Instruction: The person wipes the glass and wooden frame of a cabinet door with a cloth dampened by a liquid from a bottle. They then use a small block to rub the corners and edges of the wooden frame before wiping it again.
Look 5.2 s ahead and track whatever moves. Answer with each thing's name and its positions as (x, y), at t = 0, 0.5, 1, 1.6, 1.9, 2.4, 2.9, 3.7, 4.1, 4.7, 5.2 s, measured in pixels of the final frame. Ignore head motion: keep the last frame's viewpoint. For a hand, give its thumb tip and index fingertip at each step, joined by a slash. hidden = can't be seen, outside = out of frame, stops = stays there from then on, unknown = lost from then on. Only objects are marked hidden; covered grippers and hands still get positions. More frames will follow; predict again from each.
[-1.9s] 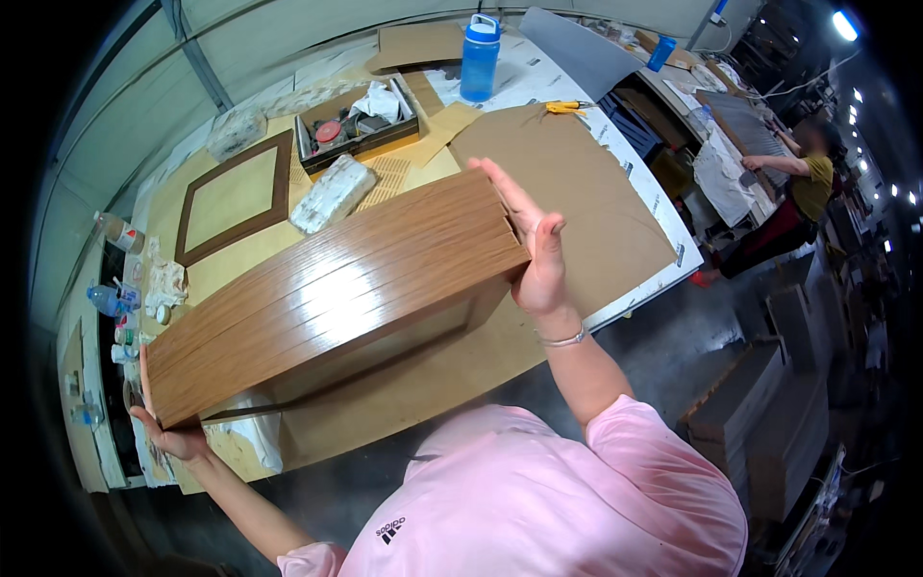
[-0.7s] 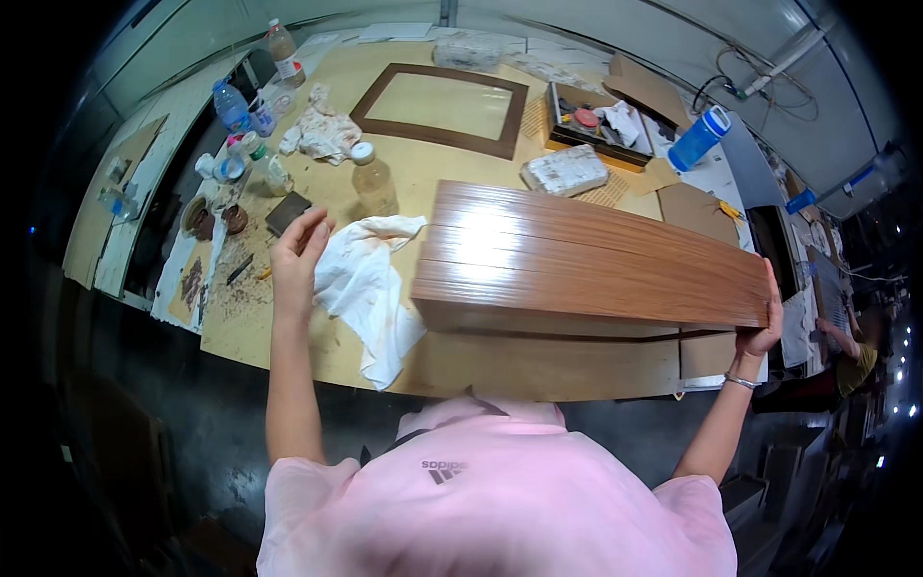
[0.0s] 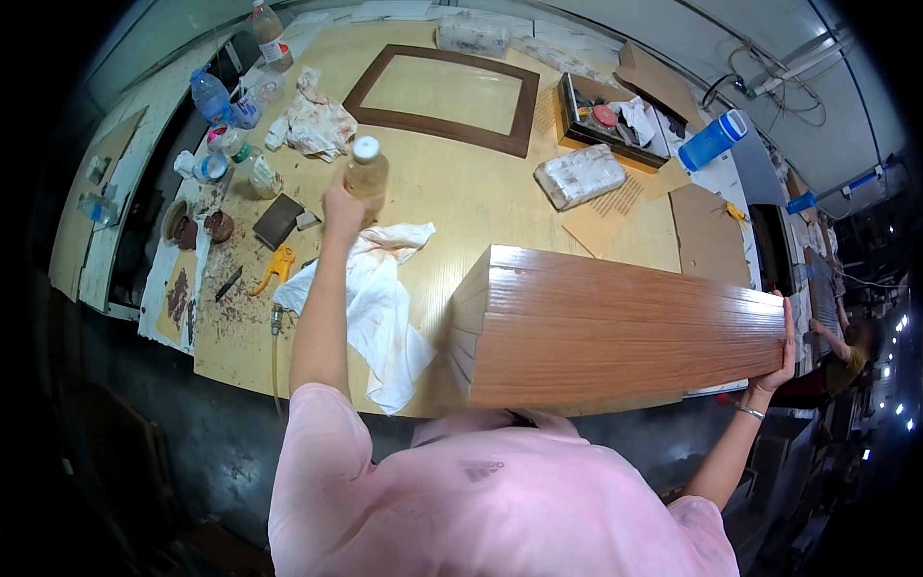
stack of wood-framed glass cabinet doors: (606, 332) (604, 380) (606, 384) (608, 390) (607, 382) (610, 362) (612, 357) (606, 364) (610, 344) (689, 310) (745, 335)
white wiping cloth: (375, 300) (367, 301) (474, 200) (420, 249) (420, 249) (420, 249) (420, 249) (420, 249) (419, 251) (766, 282) (805, 315)
white-capped bottle of yellowish liquid: (366, 176) (352, 164) (352, 164) (352, 165) (349, 231) (336, 249) (341, 251) (336, 159) (344, 152) stops
left hand: (379, 195)/(359, 169) (355, 248)/(343, 237) (437, 172)/(445, 174) (372, 180)/(347, 149) (340, 242)/(353, 204) (322, 254)/(341, 224) (326, 254)/(346, 225) (352, 176)/(328, 149) (381, 250)/(375, 242) (649, 368)/(674, 326) (743, 337)/(756, 337)

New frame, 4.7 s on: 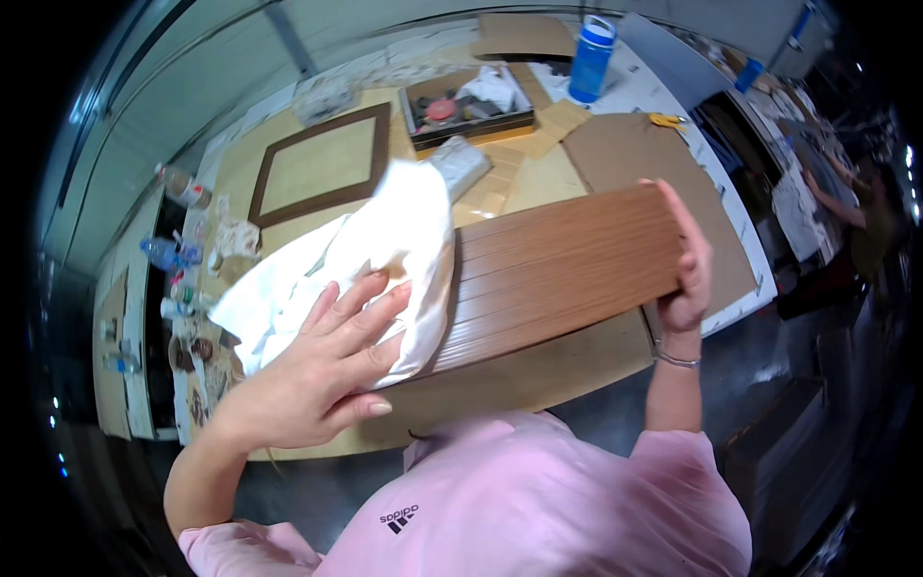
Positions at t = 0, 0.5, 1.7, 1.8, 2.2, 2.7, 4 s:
stack of wood-framed glass cabinet doors: (498, 288) (580, 291) (577, 287) (592, 280) (592, 268) (572, 247) (489, 238)
white wiping cloth: (361, 267) (666, 220) (651, 177) (641, 189) (559, 229) (508, 203) (325, 387)
left hand: (369, 392)/(388, 341) (566, 298)/(599, 286) (608, 218)/(630, 210) (598, 221)/(616, 213) (508, 307)/(523, 282) (497, 273)/(487, 208) (267, 393)/(266, 391)
right hand: (696, 262)/(660, 182) (634, 318)/(648, 194) (633, 314)/(641, 185) (631, 319)/(647, 188) (643, 324)/(641, 188) (643, 279)/(628, 166) (714, 201)/(694, 176)

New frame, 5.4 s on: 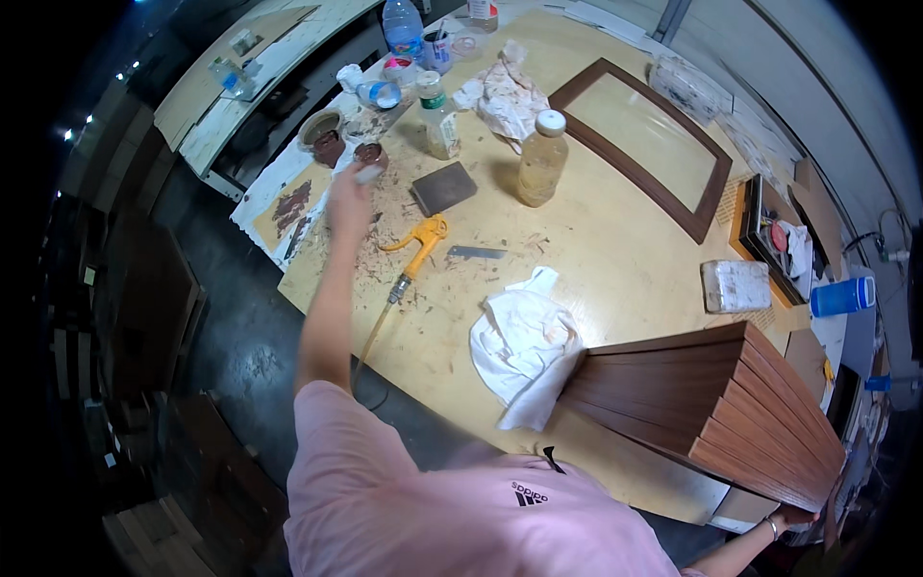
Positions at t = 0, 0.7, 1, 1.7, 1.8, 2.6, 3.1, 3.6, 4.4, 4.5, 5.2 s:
stack of wood-framed glass cabinet doors: (721, 411) (716, 456) (689, 407) (804, 469) (804, 475) (811, 469) (813, 468) (813, 470) (818, 470) (819, 470) (808, 470)
small gray sanding block: (369, 173) (295, 198) (368, 147) (874, 459) (872, 463) (860, 470) (862, 461) (860, 459) (877, 425) (876, 428) (850, 492)
left hand: (363, 185)/(355, 170) (287, 197)/(286, 194) (346, 146)/(367, 142) (861, 429)/(879, 418) (860, 437)/(875, 439) (855, 442)/(860, 452) (858, 434)/(862, 445) (858, 429)/(860, 444) (871, 394)/(881, 402) (869, 398)/(878, 406) (844, 462)/(851, 473)
right hand: (817, 508)/(823, 477) (820, 502)/(826, 471) (808, 507)/(817, 472) (817, 499)/(841, 436) (815, 491)/(841, 434) (820, 475)/(840, 414) (822, 470)/(842, 414) (823, 474)/(843, 414) (827, 482)/(843, 416) (826, 482)/(844, 416) (815, 479)/(840, 417)

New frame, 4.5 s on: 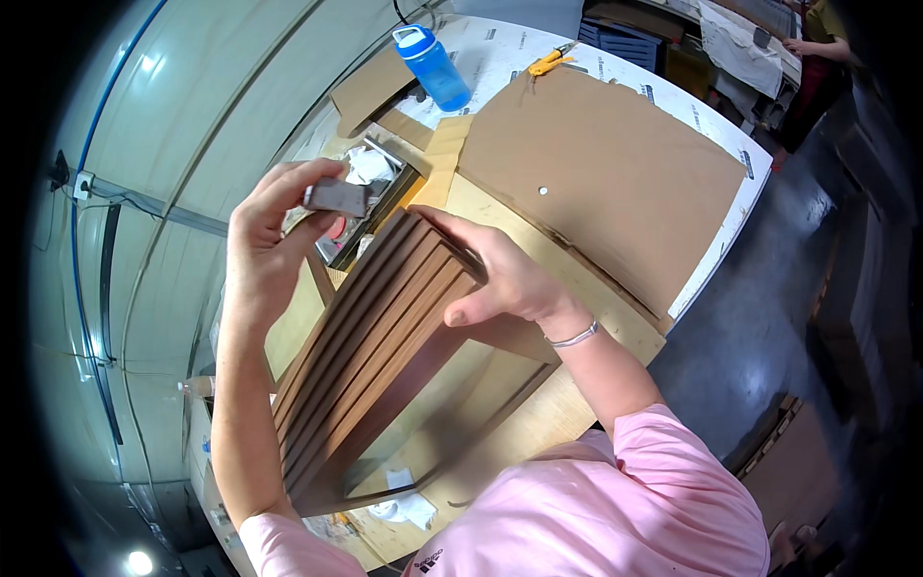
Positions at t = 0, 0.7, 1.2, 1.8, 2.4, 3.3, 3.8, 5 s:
stack of wood-framed glass cabinet doors: (397, 372) (399, 390) (422, 396) (423, 384) (408, 375) (443, 359) (474, 291) (409, 406)
white wiping cloth: (404, 503) (404, 503) (404, 503) (404, 503) (404, 503) (404, 503) (404, 503) (266, 459)
small gray sanding block: (337, 198) (392, 298) (463, 274) (547, 247) (237, 353) (256, 544) (330, 540) hidden
left hand: (323, 224)/(338, 170) (401, 284)/(435, 234) (453, 282)/(495, 245) (431, 262)/(467, 211) (226, 375)/(223, 334) (270, 547)/(261, 532) (328, 539)/(332, 535) (287, 455)/(263, 422)
right hand: (447, 321)/(408, 216) (455, 332)/(416, 217) (457, 334)/(419, 247) (456, 332)/(413, 231) (466, 342)/(417, 220) (621, 232)/(572, 190) (646, 162)/(595, 128) (510, 345)/(470, 215)

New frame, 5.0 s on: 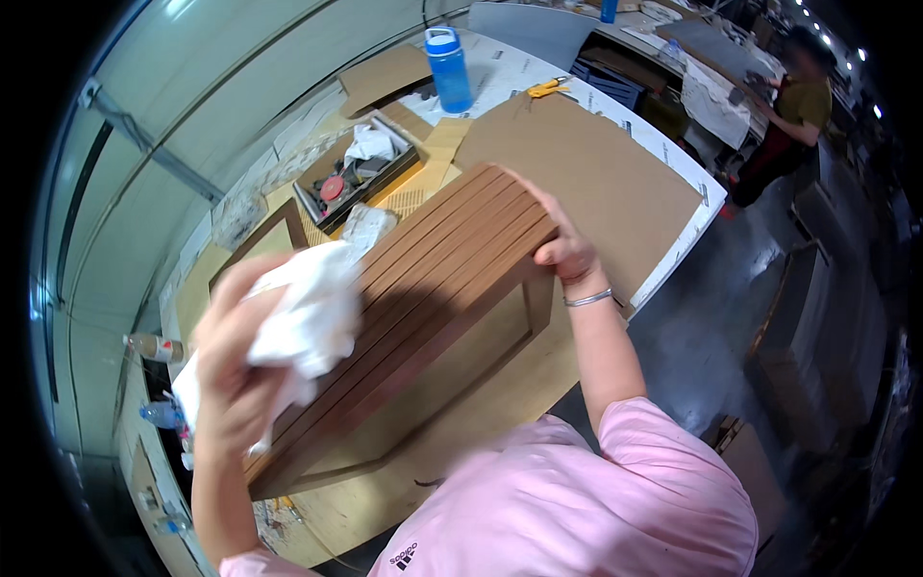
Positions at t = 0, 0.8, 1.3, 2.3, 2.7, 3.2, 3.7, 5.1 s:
stack of wood-framed glass cabinet doors: (418, 332) (465, 318) (413, 380) (402, 328) (401, 298) (364, 316) (411, 320) (415, 288)
white wiping cloth: (300, 320) (446, 248) (428, 272) (278, 368) (270, 310) (182, 337) (312, 492) (340, 492)
small gray sanding block: hidden hidden hidden hidden hidden hidden (264, 535) (403, 147)
left hand: (290, 359)/(292, 293) (399, 318)/(423, 273) (462, 326)/(449, 237) (302, 399)/(282, 355) (276, 351)/(265, 320) (200, 378)/(196, 361) (307, 492)/(300, 489) (360, 190)/(354, 156)
right hand: (533, 263)/(497, 170) (546, 282)/(489, 183) (551, 274)/(509, 186) (531, 260)/(476, 172) (486, 229)/(445, 156) (494, 229)/(460, 168) (616, 177)/(568, 160) (508, 249)/(456, 169)

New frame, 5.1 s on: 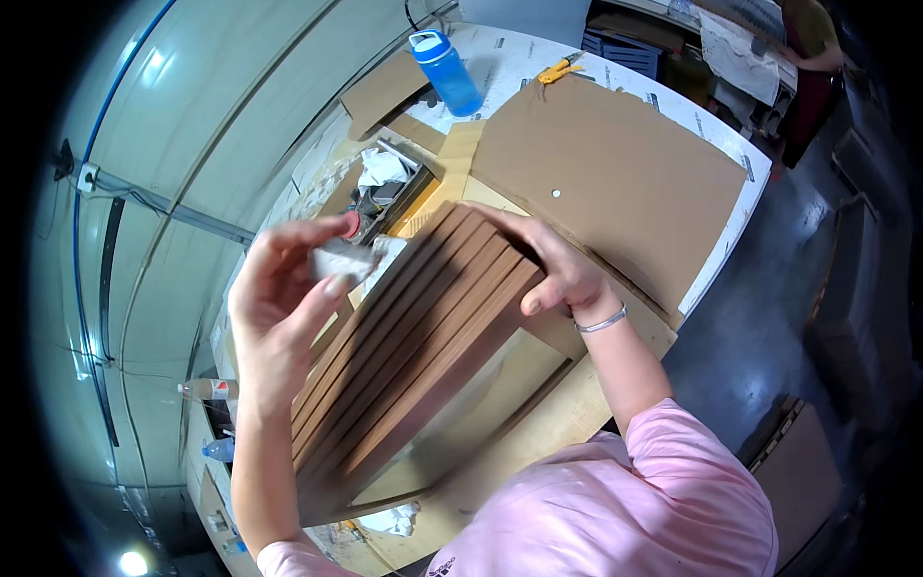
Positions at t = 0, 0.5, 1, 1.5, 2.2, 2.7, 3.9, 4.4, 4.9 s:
stack of wood-framed glass cabinet doors: (425, 364) (452, 350) (453, 342) (444, 345) (431, 345) (434, 347) (447, 362) (437, 334) (427, 328)
small gray sanding block: (345, 263) (514, 184) (492, 171) (479, 176) (274, 256) (322, 293) hidden (245, 279) (219, 366)
left hand: (341, 280)/(326, 241) (444, 205)/(481, 181) (434, 195)/(468, 171) (430, 191)/(455, 165) (257, 264)/(266, 239) (317, 313)/(308, 275) (472, 232)/(511, 217) (232, 294)/(246, 276) (208, 380)/(223, 367)
right hand: (522, 313)/(458, 209) (515, 319)/(455, 214) (502, 308)/(447, 208) (499, 299)/(445, 205) (507, 298)/(445, 204) (509, 294)/(450, 199) (493, 309)/(445, 237) (490, 286)/(434, 200) (492, 282)/(432, 197)

